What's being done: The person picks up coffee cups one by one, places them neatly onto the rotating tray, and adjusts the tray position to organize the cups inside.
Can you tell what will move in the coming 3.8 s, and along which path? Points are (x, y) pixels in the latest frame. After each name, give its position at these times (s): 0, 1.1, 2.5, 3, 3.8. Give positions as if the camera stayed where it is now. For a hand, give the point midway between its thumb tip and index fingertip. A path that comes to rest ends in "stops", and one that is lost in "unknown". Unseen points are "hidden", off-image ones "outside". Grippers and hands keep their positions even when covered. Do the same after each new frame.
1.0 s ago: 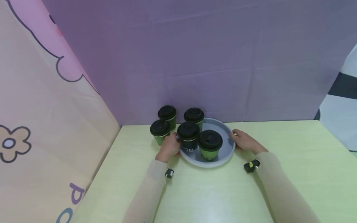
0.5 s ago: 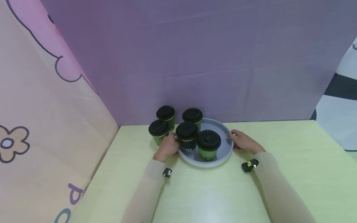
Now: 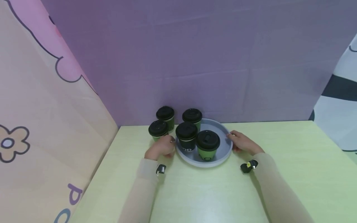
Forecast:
left hand: (176, 141) (164, 121) (166, 127) (166, 124) (169, 121)
right hand: (228, 137) (228, 139) (226, 141) (232, 139) (233, 145)

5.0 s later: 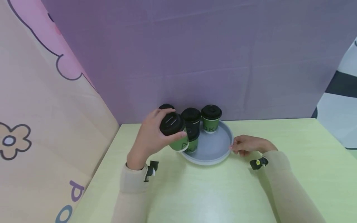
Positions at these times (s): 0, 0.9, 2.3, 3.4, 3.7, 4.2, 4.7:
green coffee cup with black lid: (175, 131) (187, 134) (198, 135) (198, 137) (198, 139) (198, 141) (195, 141)
left hand: (181, 123) (193, 127) (204, 130) (204, 133) (205, 135) (205, 137) (203, 135)
right hand: (233, 150) (231, 136) (234, 149) (234, 135) (232, 135) (232, 137) (234, 142)

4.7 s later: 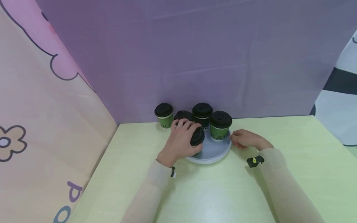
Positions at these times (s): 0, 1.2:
green coffee cup with black lid: (194, 140) (187, 135)
left hand: (202, 134) (188, 122)
right hand: (233, 141) (235, 153)

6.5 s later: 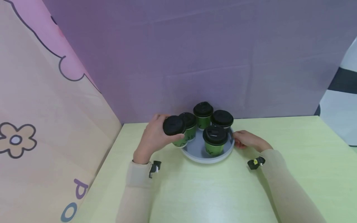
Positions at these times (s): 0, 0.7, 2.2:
green coffee cup with black lid: (176, 131) (188, 135) (192, 138)
left hand: (178, 126) (191, 129) (193, 132)

